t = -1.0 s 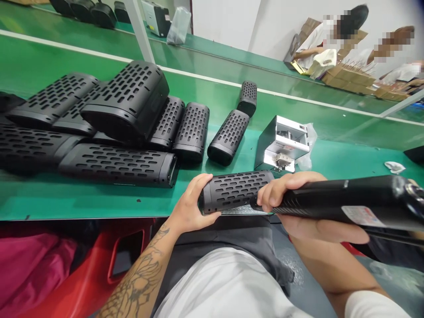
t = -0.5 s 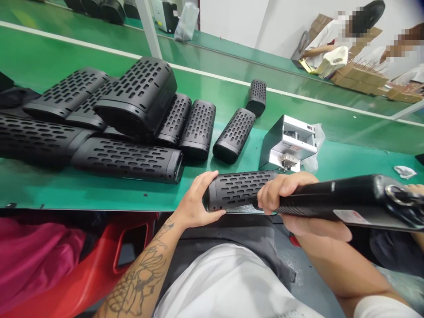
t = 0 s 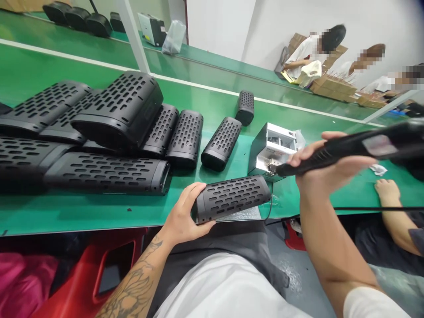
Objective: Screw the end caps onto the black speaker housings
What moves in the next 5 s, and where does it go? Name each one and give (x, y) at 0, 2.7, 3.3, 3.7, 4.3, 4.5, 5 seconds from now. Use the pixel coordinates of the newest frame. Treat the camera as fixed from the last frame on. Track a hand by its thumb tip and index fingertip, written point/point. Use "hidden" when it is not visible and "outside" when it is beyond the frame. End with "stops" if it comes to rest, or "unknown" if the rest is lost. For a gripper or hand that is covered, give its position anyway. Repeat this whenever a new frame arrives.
black electric screwdriver: (348, 150) (339, 147) (353, 151) (355, 151) (377, 163) (385, 173) outside
black slotted speaker housing: (232, 198) (227, 214) (233, 220) (229, 195) (232, 196) stops
left hand: (209, 217)/(206, 185) (223, 254)/(208, 213) (216, 214)/(242, 218) (225, 209)/(229, 190) (266, 160)/(285, 130) (264, 158)/(284, 133) (263, 156)/(283, 134)
right hand: (373, 166)/(317, 143) (333, 151)/(287, 146) (385, 154)/(333, 141) (384, 155)/(335, 143) (415, 164)/(350, 151) outside/(358, 162) outside/(390, 171)

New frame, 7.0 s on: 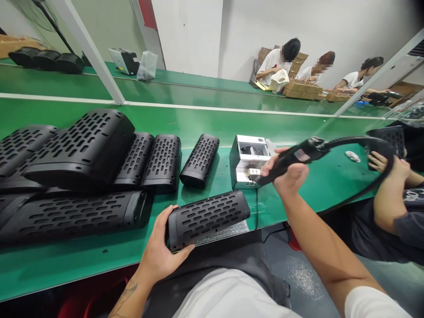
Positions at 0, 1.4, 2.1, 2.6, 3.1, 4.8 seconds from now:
black electric screwdriver: (290, 161) (299, 217) (301, 171) (284, 151) (300, 164) hidden
left hand: (186, 235)/(171, 206) (191, 239)/(175, 207) (187, 237)/(172, 208) (187, 238)/(172, 207) (187, 238)/(172, 207) (214, 235)/(226, 236)
right hand: (302, 163)/(277, 153) (313, 251)/(262, 212) (312, 180)/(283, 162) (297, 144)/(273, 149) (321, 168)/(287, 155) unknown

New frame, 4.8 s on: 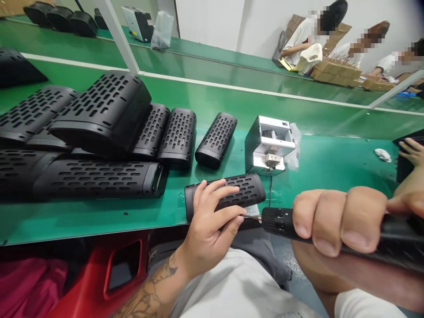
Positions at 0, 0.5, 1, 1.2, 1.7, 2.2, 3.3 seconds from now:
black electric screwdriver: hidden hidden (310, 219) (296, 214) (283, 216) (336, 193) (319, 143)
left hand: (230, 213)/(242, 216) (226, 227)/(239, 207) (204, 216)/(198, 181) (205, 217)/(199, 183) (205, 218)/(199, 185) (203, 215)/(198, 185) (204, 213)/(194, 183)

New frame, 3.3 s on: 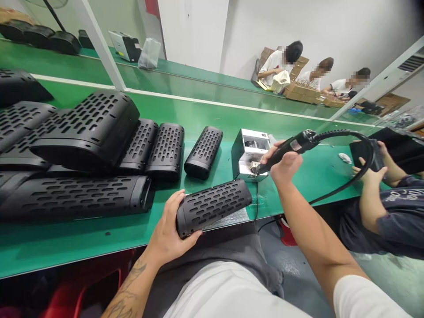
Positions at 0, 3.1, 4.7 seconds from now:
black electric screwdriver: (288, 151) (321, 169) (287, 175)
black slotted speaker housing: (213, 207) (201, 91) (222, 116)
black slotted speaker housing: (203, 152) (203, 152) (214, 204)
left hand: (195, 225)/(184, 194) (198, 100)/(171, 89) (203, 219)/(229, 192)
right hand: (296, 152)/(275, 148) (373, 164)/(305, 160) (296, 177)/(281, 168)

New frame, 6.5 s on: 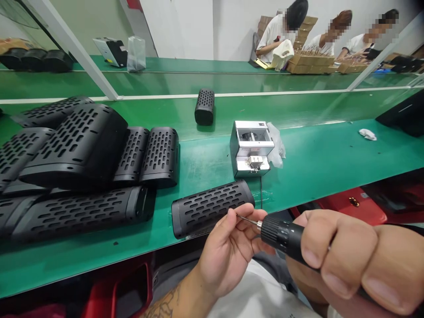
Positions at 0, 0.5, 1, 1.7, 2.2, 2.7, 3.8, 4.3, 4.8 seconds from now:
black electric screwdriver: hidden hidden hidden (292, 195) (284, 208) (312, 163) (246, 234) (229, 226) (232, 225)
black slotted speaker housing: (213, 208) (213, 208) (213, 208) (211, 209) (211, 209) (210, 209) (209, 211) (205, 213) (205, 213)
left hand: (235, 209)/(249, 209) (235, 214)/(245, 207) (204, 239)/(205, 220) (193, 228)/(183, 198) (195, 230)/(184, 200) (194, 228)/(182, 201) (199, 230)/(182, 202) stops

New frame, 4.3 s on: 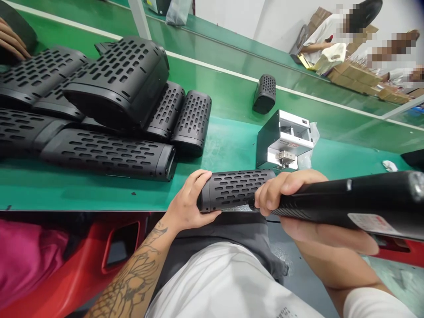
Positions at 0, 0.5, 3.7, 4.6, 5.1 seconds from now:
black electric screwdriver: (341, 201) (338, 202) hidden (393, 151) (354, 139)
black slotted speaker housing: (237, 190) (237, 189) (230, 205) (243, 194) (237, 189)
left hand: (215, 206)/(212, 172) (215, 206)/(211, 171) (232, 237)/(206, 202) (228, 203)/(239, 182) (219, 203)/(218, 169)
right hand: (357, 226)/(280, 192) (360, 256)/(275, 199) unknown

